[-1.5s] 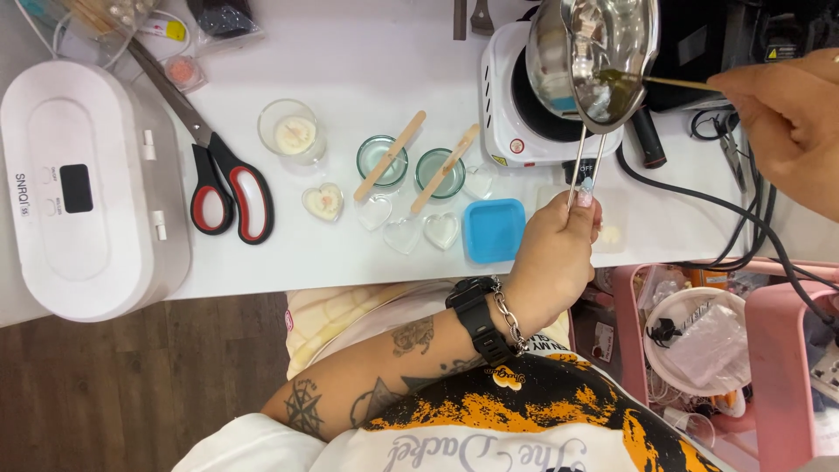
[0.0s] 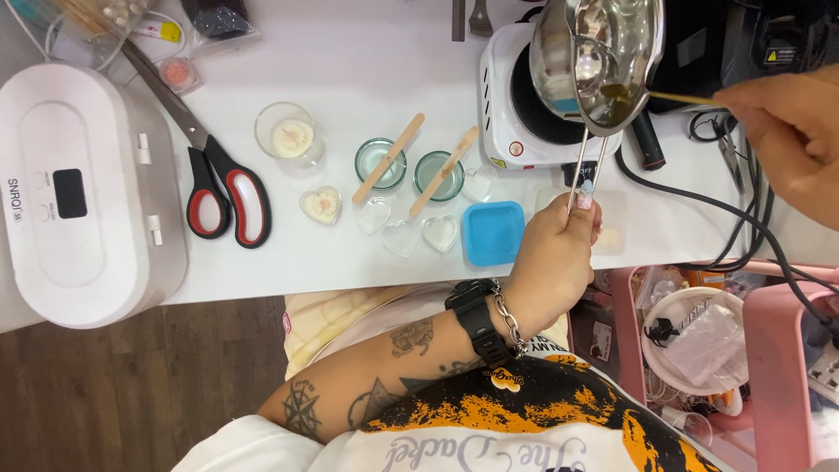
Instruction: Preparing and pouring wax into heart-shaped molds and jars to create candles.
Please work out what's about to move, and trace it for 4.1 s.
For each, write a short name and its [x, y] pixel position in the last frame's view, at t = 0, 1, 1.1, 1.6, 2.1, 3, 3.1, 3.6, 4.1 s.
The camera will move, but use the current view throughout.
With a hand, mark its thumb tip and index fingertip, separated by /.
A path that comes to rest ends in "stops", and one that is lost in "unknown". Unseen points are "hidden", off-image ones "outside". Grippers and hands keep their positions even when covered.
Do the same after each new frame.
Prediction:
long gold spoon: [673, 97] [661, 119] [659, 113] [668, 103] [662, 106] [657, 121] [666, 108] [655, 121] [653, 130]
right hand: [739, 100]/[723, 93] [728, 125]/[706, 118] [725, 123]/[704, 116] [754, 115]/[733, 111] [733, 118]/[715, 106] [732, 132]/[720, 122] [732, 125]/[718, 115] [740, 131]/[724, 125] [724, 140]/[702, 124]

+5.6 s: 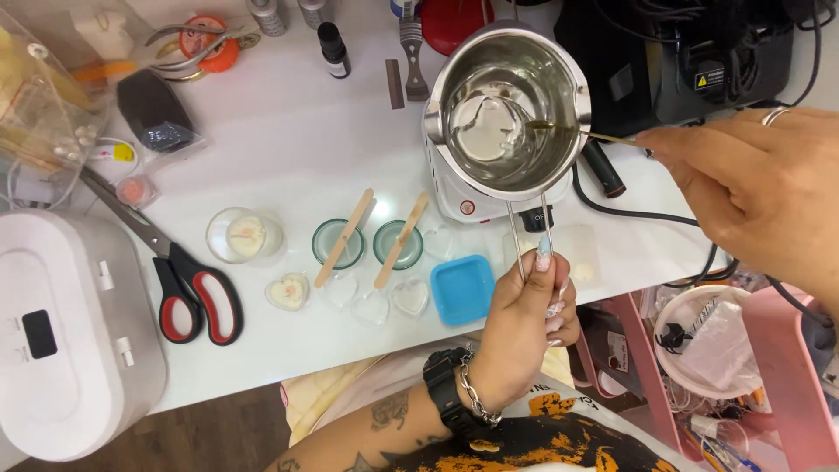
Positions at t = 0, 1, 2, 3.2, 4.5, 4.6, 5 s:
steel melting pot: [507, 113] [531, 112] [534, 122] stops
long gold spoon: [593, 134] [575, 132] [545, 119] stops
green glass jar with wooden wick stick: [338, 244] [338, 244] [338, 244] [338, 244] [347, 251] [347, 249] [333, 224]
left hand: [547, 252]/[559, 287] [585, 251]/[617, 266] [504, 390]/[521, 350] [316, 428]/[332, 388] [231, 364]/[215, 348] [232, 361]/[215, 345] [236, 357]/[216, 343]
right hand: [665, 152]/[647, 137] [626, 132]/[635, 105] [636, 272]/[597, 242] [598, 317]/[577, 310] [346, 294]/[354, 297] [347, 290]/[356, 294] [339, 259]/[351, 271]

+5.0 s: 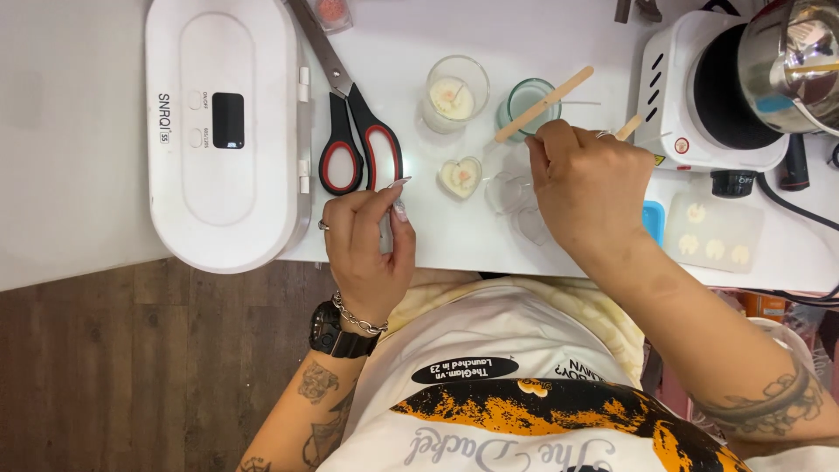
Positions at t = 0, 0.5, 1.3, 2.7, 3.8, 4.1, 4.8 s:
green glass jar with wooden wick stick: [532, 106] [533, 71] stops
green glass jar with wooden wick stick: hidden hidden [587, 162] [581, 103] stops
right hand: [535, 143]/[555, 158] [536, 125]/[557, 137] [588, 194]/[630, 161] [599, 139]/[640, 85] [617, 135]/[621, 78] [614, 135]/[618, 76] [643, 174]/[647, 120]

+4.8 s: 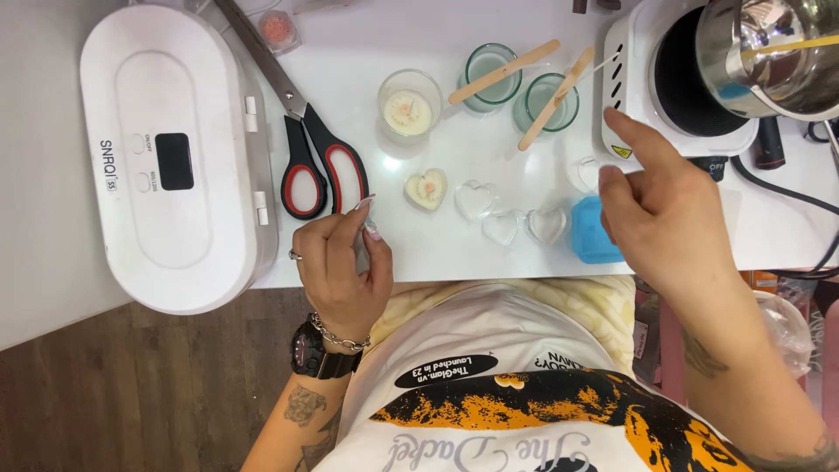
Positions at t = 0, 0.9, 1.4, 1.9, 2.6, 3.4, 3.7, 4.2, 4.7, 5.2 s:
clear heart mold with pale wax: [545, 224] [545, 224] [545, 224] [545, 224] [545, 224] [545, 224] [545, 224] [545, 224] [545, 224] [545, 243]
left hand: [367, 230]/[361, 203] [366, 232]/[358, 204] [366, 230]/[357, 203] [365, 228]/[357, 201] [363, 230]/[355, 203] [364, 224]/[360, 194] [428, 259]/[421, 235] [538, 285]/[539, 244] [537, 280]/[533, 232] [517, 287]/[509, 244]
right hand: [605, 177]/[606, 121] [529, 136]/[528, 67] [529, 129]/[522, 69] [524, 129]/[518, 69] [575, 191]/[564, 148] [729, 311]/[716, 282] [663, 303]/[692, 274] [674, 298]/[700, 283] [623, 305]/[652, 274] [560, 279]/[573, 235]

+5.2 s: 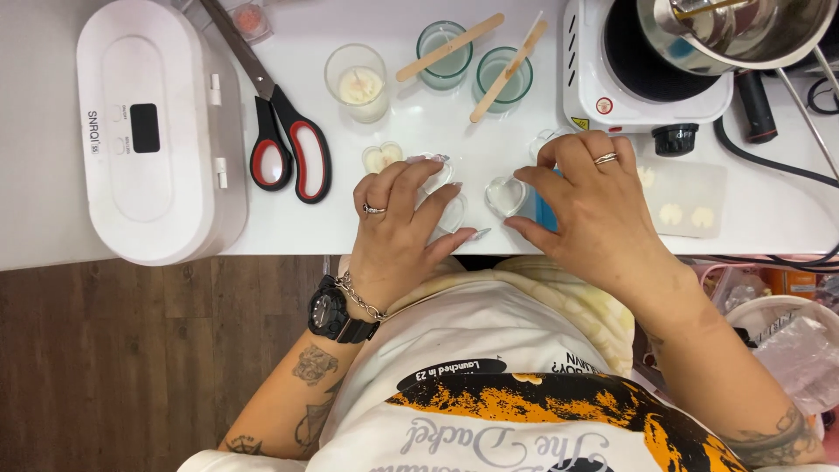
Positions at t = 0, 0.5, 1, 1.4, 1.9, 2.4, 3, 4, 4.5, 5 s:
clear heart mold with pale wax: [506, 197] [492, 157] [481, 144] stops
empty clear heart mold: [545, 143] [545, 143] [545, 143] [545, 143] [534, 142] [513, 182] [480, 197] stops
blue square silicone mold: [547, 210] [547, 210] [547, 210] [547, 210] [547, 210] [547, 210] [547, 210] [548, 175] [540, 159] [537, 159]
left hand: [472, 236]/[456, 189] [464, 236]/[449, 189] [461, 237]/[448, 181] [463, 233]/[450, 188] [461, 233]/[450, 188] [459, 232]/[449, 190] [452, 229]/[443, 190] [454, 225]/[444, 187] [455, 227]/[446, 180] [461, 241]/[445, 190]
right hand: [514, 226]/[520, 176] [500, 186]/[503, 139] [618, 168]/[630, 143] [598, 165]/[603, 150] [548, 144]/[563, 152] [542, 172]/[557, 193] [634, 214]/[641, 213] [555, 220]/[581, 198] [551, 205]/[578, 182] outside

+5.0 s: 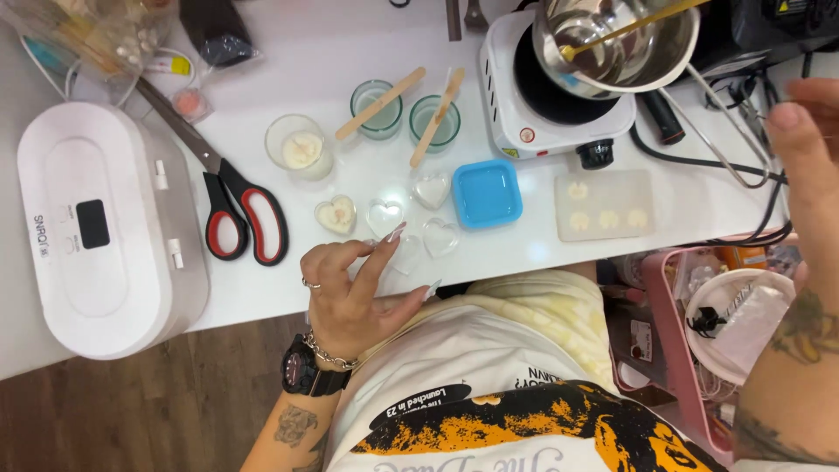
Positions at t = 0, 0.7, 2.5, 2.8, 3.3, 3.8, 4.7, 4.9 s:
steel melting pot: [616, 38] [616, 38] [616, 38] [616, 38] [616, 38] [616, 38] [601, 136] [566, 159]
long gold spoon: [636, 25] [636, 25] hidden [475, 208] [454, 223] [388, 260] [353, 239] [353, 233]
left hand: [423, 283]/[396, 242] [411, 282]/[379, 231] [449, 337]/[458, 302] [486, 307]/[504, 271] [464, 294]/[491, 291] [382, 319]/[406, 321] [339, 297]/[357, 297] [336, 296]/[353, 295]
right hand: [777, 120]/[791, 100] [754, 12]/[731, 30] unknown

